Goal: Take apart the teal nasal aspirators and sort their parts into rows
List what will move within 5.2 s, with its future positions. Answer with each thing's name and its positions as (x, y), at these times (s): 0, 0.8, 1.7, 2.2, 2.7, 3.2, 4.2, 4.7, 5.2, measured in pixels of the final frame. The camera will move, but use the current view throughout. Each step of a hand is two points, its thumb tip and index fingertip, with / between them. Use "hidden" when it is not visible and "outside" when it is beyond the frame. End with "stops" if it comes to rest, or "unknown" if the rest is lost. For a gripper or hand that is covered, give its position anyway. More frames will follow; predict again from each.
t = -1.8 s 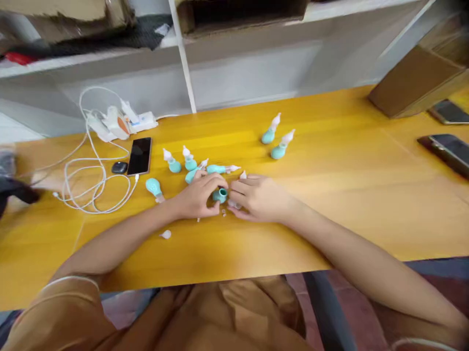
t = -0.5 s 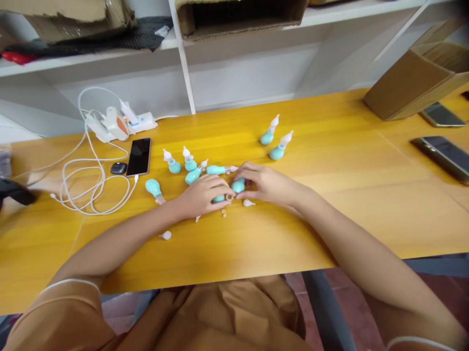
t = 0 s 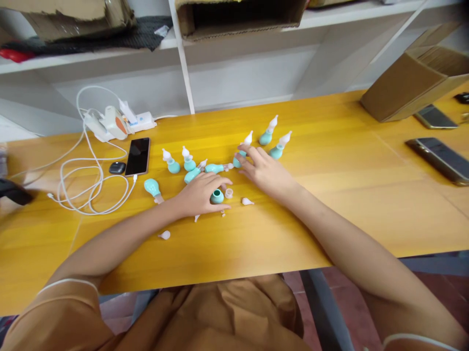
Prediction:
teal nasal aspirator: (241, 155) (246, 164) (246, 163) (246, 163) (246, 163) (246, 163) (326, 119) (301, 129) (292, 136)
teal nasal aspirator: hidden hidden (194, 194) (199, 199) (197, 200) (194, 199) (176, 214) stops
teal nasal aspirator: (188, 162) (188, 162) (188, 162) (188, 162) (188, 162) (188, 162) (188, 162) (176, 148) (179, 150)
teal nasal aspirator: (216, 169) (216, 169) (216, 169) (216, 169) (216, 169) (216, 169) (206, 168) (191, 159) (195, 163)
teal nasal aspirator: (193, 174) (193, 174) (198, 171) (178, 174) stops
white aspirator tip: (246, 201) (246, 201) (240, 190) (237, 193) stops
left hand: (231, 207)/(230, 188) (223, 200)/(226, 193) (195, 196)/(196, 185) (187, 199)/(204, 193) (186, 199)/(200, 193) (186, 190)/(191, 190) (201, 181)/(212, 176) (191, 174)/(197, 168) (193, 179)/(193, 176)
right hand: (245, 168)/(233, 157) (253, 172)/(243, 176) (242, 192)/(240, 193) (241, 196)/(235, 196) (247, 193)/(240, 194) (252, 178)/(258, 182) (309, 124)/(314, 107) (291, 136)/(294, 130) (291, 145)/(292, 137)

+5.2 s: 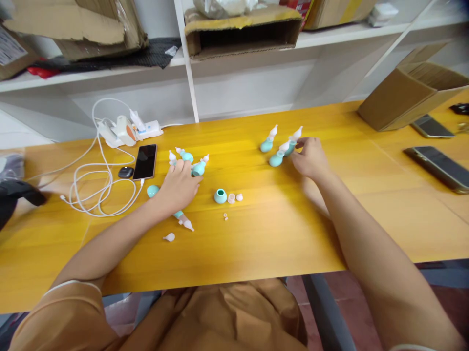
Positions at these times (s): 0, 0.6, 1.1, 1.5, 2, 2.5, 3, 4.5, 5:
teal nasal aspirator: (181, 216) (181, 216) (181, 216) (181, 216) (187, 187) (218, 204) (217, 209) (220, 214) (222, 214)
left hand: (197, 184)/(197, 181) (206, 183)/(216, 174) (195, 178)/(201, 170) (168, 208)/(177, 209) (181, 193)/(180, 194) (225, 213)/(216, 202) (233, 217)/(224, 213) (223, 220)/(215, 212) (221, 226)/(214, 212)
right hand: (292, 152)/(293, 145) (314, 136)/(316, 119) (305, 138)/(306, 130) (301, 140)/(297, 133) (273, 172)/(275, 176) (231, 224)/(234, 213) (235, 219)/(234, 215) (233, 210)/(239, 204) (234, 210)/(240, 203)

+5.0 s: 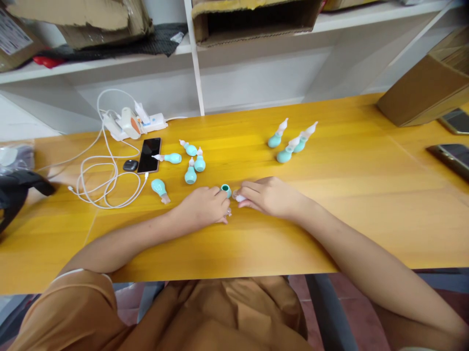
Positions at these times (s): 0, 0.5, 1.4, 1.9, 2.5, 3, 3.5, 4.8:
teal nasal aspirator: (226, 210) (223, 204) (220, 206) (225, 215) (214, 169) (218, 173) (236, 194) (224, 179)
white aspirator tip: (240, 198) (240, 210) (244, 206) (246, 174) (243, 179) (243, 180) hidden (243, 180)
clear aspirator collar: hidden hidden hidden hidden hidden hidden (246, 195) (234, 177)
left hand: (224, 221)/(218, 207) (239, 215)/(233, 206) (223, 216)/(229, 213) (224, 217)/(220, 217) (219, 171)/(222, 167) (222, 175)/(225, 169) (235, 202)/(241, 187) (222, 180)/(225, 176)
right hand: (238, 206)/(244, 199) (236, 219)/(238, 210) (243, 214)/(241, 209) (248, 176)/(236, 170) (247, 180)/(233, 171) (248, 178)/(243, 175) (238, 199)/(248, 204) (239, 175)/(232, 173)

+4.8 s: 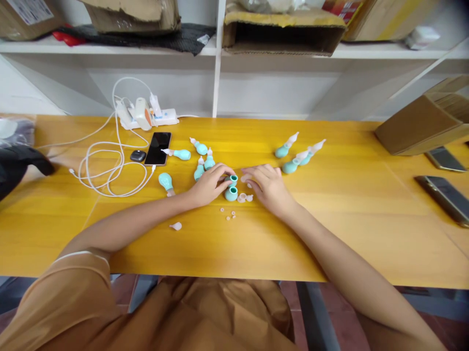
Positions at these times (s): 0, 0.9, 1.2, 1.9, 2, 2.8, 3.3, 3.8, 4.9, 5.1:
teal nasal aspirator: (292, 165) (294, 163) (249, 175) (231, 200) (231, 201) (223, 205) (229, 203) (224, 211) (223, 173) (222, 173)
white aspirator tip: hidden hidden hidden (248, 202) (248, 204) (249, 198) (247, 209) (251, 206) (251, 175) (252, 177)
left hand: (231, 182)/(234, 178) (222, 176)/(233, 174) (235, 187)/(239, 172) (243, 210)/(229, 205) (241, 210)/(229, 206) (221, 213)/(219, 205) (243, 218)/(239, 210) (225, 215)/(226, 217) (233, 175)/(231, 170) (232, 176)/(231, 169)
right hand: (248, 179)/(241, 176) (303, 149)/(300, 151) (280, 172)/(277, 170) (250, 206)/(246, 214) (252, 208)/(249, 215) (247, 203)/(247, 203) (248, 218)/(245, 225) (250, 213)/(259, 218) (247, 171)/(258, 179) (258, 163)/(265, 177)

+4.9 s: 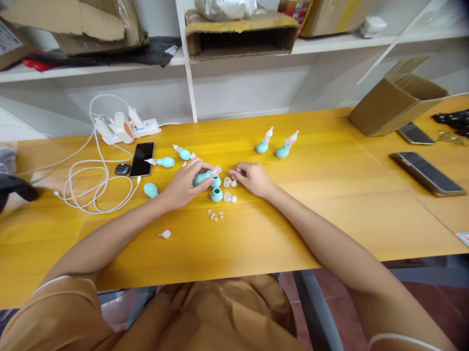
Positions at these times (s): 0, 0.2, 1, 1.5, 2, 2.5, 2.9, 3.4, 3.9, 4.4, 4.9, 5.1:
teal nasal aspirator: (204, 177) (203, 177) (206, 150) (211, 170) stops
teal nasal aspirator: (264, 144) (264, 144) (264, 144) (264, 144) (264, 144) (254, 135) (213, 186) (215, 211) (213, 212) (207, 200) (203, 206) (208, 212)
clear aspirator collar: (215, 171) (215, 170) (233, 146) (225, 170) stops
white aspirator tip: hidden hidden hidden hidden hidden hidden (222, 185) (226, 207) (225, 207) (223, 208) (222, 208) (227, 201)
left hand: (213, 178)/(212, 173) (213, 179)/(211, 172) (213, 146)/(212, 142) (211, 167)/(212, 164) (213, 169)/(212, 166) (210, 152)/(211, 147) (229, 195)/(221, 195) (215, 221)/(216, 220) (214, 223)/(209, 215) (225, 213)/(215, 209) (207, 215)/(205, 216) (209, 219)/(205, 218)
right hand: (230, 172)/(242, 178) (236, 163)/(247, 176) (229, 146)/(245, 156) (225, 171)/(228, 173) (254, 134)/(254, 137) (260, 122)/(264, 129) (224, 184)/(231, 189) (228, 207)/(235, 209) (226, 209)/(233, 210) (226, 213)/(230, 208) (225, 213)/(230, 209) (230, 202)/(233, 199)

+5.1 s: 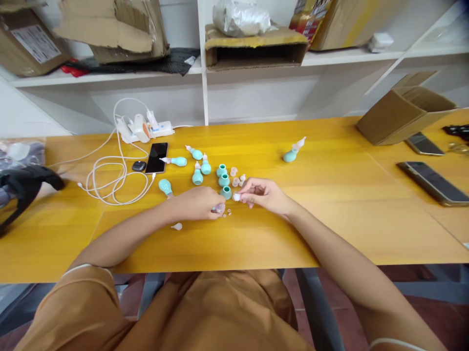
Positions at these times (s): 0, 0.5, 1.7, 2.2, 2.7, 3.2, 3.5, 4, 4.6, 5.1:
teal nasal aspirator: (218, 208) (211, 149) (231, 146) (228, 149) (219, 159) stops
white aspirator tip: (177, 226) (177, 226) (177, 226) (177, 226) (177, 226) (177, 226) (177, 226) (177, 226) (186, 215) (213, 202)
white aspirator tip: (237, 197) (245, 159) (240, 162) stops
clear aspirator collar: hidden hidden hidden (260, 131) (236, 153) (234, 161) stops
left hand: (218, 213)/(215, 213) (212, 156)/(219, 154) (233, 150)/(235, 145) (232, 152)/(232, 152) (219, 163)/(223, 156) (221, 163)/(227, 154) (214, 154)/(221, 147) (187, 199)/(194, 200) (187, 217)/(188, 216) (212, 205)/(216, 205)
right hand: (240, 197)/(242, 196) (248, 158)/(244, 160) (235, 136)/(247, 150) (252, 117)/(260, 141) (235, 157)/(233, 156) (236, 159)/(234, 155) (258, 144)/(251, 147) (244, 181)/(242, 177) (253, 176)/(247, 172) (234, 190)/(227, 192)

